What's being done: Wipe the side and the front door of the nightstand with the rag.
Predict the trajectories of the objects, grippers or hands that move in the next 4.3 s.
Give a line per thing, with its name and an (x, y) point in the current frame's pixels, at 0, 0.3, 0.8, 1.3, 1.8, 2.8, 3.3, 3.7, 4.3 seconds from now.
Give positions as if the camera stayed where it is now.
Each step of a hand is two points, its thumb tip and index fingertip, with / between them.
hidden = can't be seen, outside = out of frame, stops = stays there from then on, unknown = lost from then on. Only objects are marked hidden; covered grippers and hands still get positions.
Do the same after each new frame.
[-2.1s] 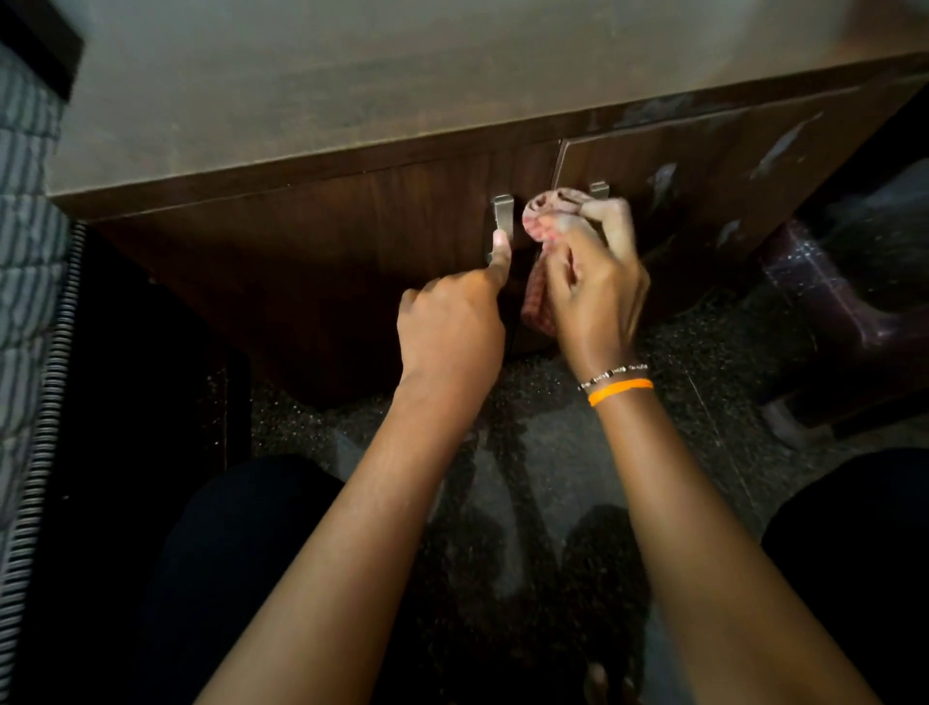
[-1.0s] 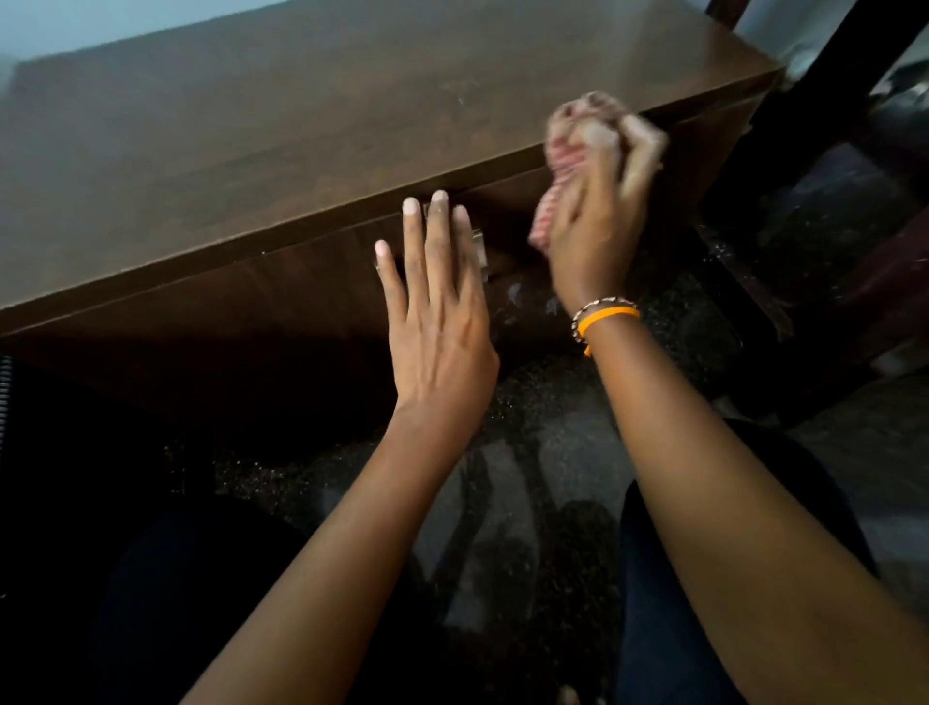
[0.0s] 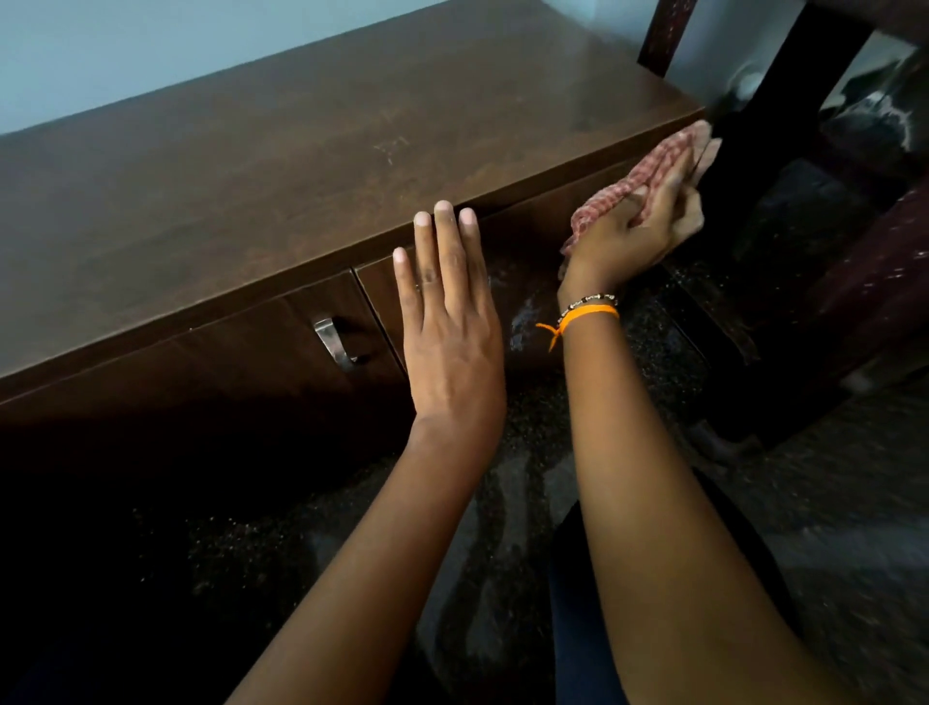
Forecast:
red checkered rag: (639, 180) (633, 213) (620, 235) (473, 272) (452, 305) (461, 398) (456, 339) (494, 381) (518, 344)
left hand: (472, 301)/(462, 210) (457, 307)/(452, 215) (402, 395)/(415, 309) (381, 401)/(390, 315) (395, 385)/(398, 310) (393, 397)/(423, 310) (406, 397)/(422, 313) (381, 409)/(422, 316) (387, 403)/(425, 314)
right hand: (633, 198)/(671, 161) (640, 234)/(653, 221) (640, 240)/(651, 237) (459, 319)/(463, 268) (458, 332)/(461, 304) (420, 385)/(461, 368) (442, 362)/(471, 338) (508, 379)/(535, 372) (510, 355)/(548, 328)

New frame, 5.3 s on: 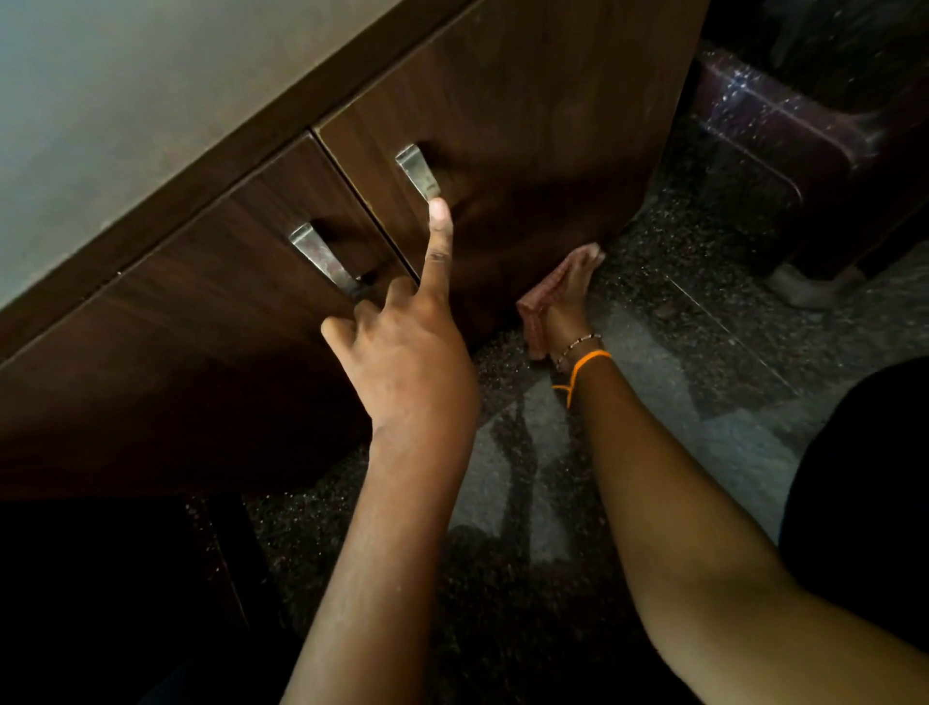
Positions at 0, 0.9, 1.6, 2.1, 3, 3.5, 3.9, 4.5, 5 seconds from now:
red checkered rag: (555, 285) (597, 245) (514, 304) (604, 242) (491, 326) (411, 260) (397, 221) (339, 204) (415, 285)
left hand: (414, 324)/(430, 185) (421, 319)/(438, 187) (422, 314)/(432, 178) (418, 313)/(430, 180) (449, 327)/(421, 235) (308, 357)/(301, 273) (325, 343)/(322, 275) (286, 374)/(317, 316) (269, 385)/(304, 328)
right hand: (543, 286)/(575, 265) (603, 259)/(637, 219) (510, 315)/(550, 284) (609, 248)/(641, 221) (461, 342)/(512, 321) (392, 316)/(390, 265) (391, 300)/(368, 243) (360, 287)/(315, 240) (413, 343)/(365, 314)

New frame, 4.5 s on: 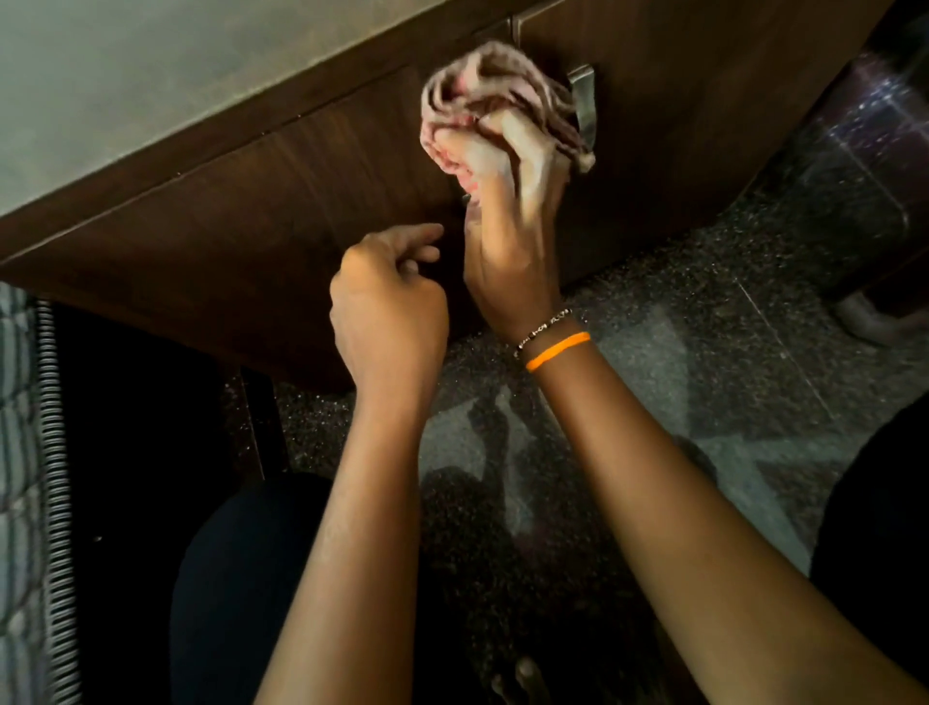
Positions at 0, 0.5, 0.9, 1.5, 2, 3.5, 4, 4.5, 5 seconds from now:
red checkered rag: (493, 109) (517, 217) (473, 141) (475, 196) (456, 158) (564, 221) (562, 116) (607, 240) (620, 147)
left hand: (396, 267)/(436, 218) (382, 271)/(425, 226) (388, 253)/(443, 210) (387, 244)/(425, 204) (385, 219)/(411, 181) (506, 249)/(499, 189) (476, 245)/(465, 191) (493, 260)/(492, 232) (497, 267)/(494, 212)
right hand: (483, 200)/(460, 140) (496, 276)/(463, 234) (453, 187)/(493, 140) (460, 202)/(493, 210) (440, 211)/(434, 151) (578, 234)/(582, 199) (547, 162)/(560, 111) (621, 238)/(626, 201) (636, 191)/(603, 144)

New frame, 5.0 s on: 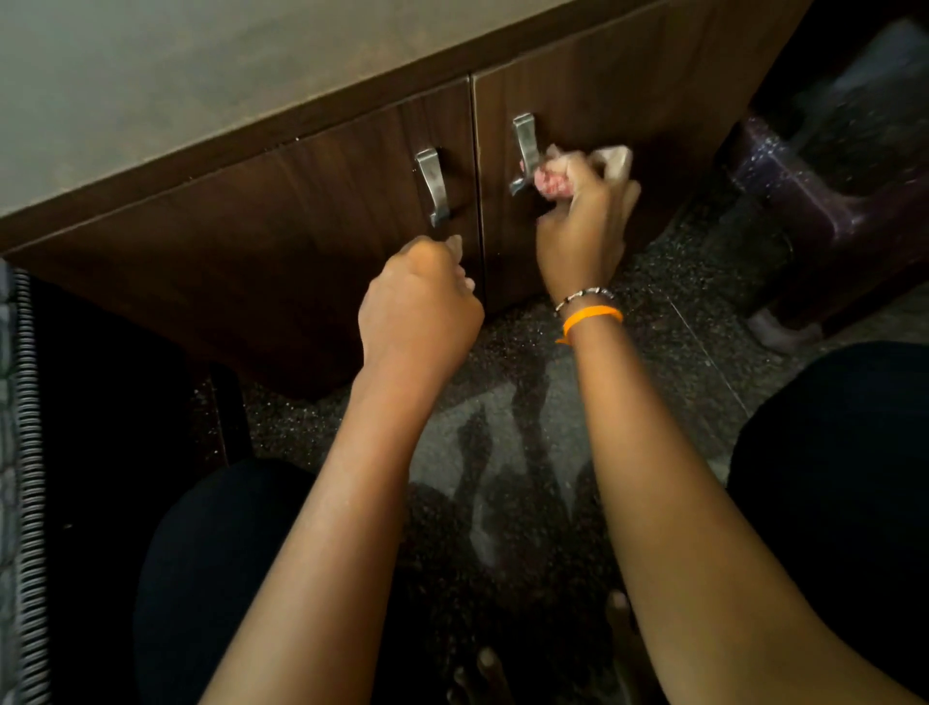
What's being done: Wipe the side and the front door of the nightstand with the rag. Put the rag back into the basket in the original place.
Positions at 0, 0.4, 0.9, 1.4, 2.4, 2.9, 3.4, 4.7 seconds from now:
red checkered rag: (559, 179) (483, 221) (475, 356) (490, 227) (533, 174) hidden hidden hidden
left hand: (458, 268)/(456, 225) (414, 237)/(409, 197) (409, 241)/(394, 186) (432, 296)/(434, 268) (462, 232)/(485, 201) unknown
right hand: (573, 214)/(546, 176) (482, 212)/(514, 173) (462, 295)/(477, 306) (507, 242)/(535, 216) (533, 181)/(493, 179) unknown

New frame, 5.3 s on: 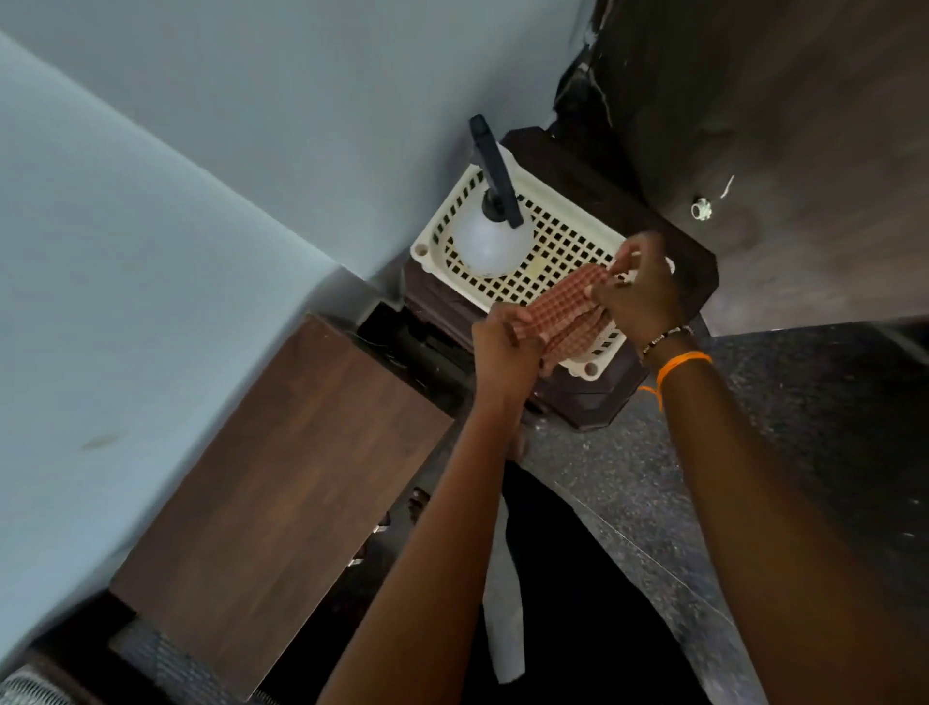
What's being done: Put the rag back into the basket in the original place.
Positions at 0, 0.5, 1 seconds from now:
red checkered rag: (568, 314) (557, 271) (557, 267)
left hand: (531, 341)/(530, 323) (538, 325)/(546, 288) (420, 378)/(431, 351)
right hand: (597, 292)/(609, 264) (594, 266)/(574, 247) (496, 317)/(478, 314)

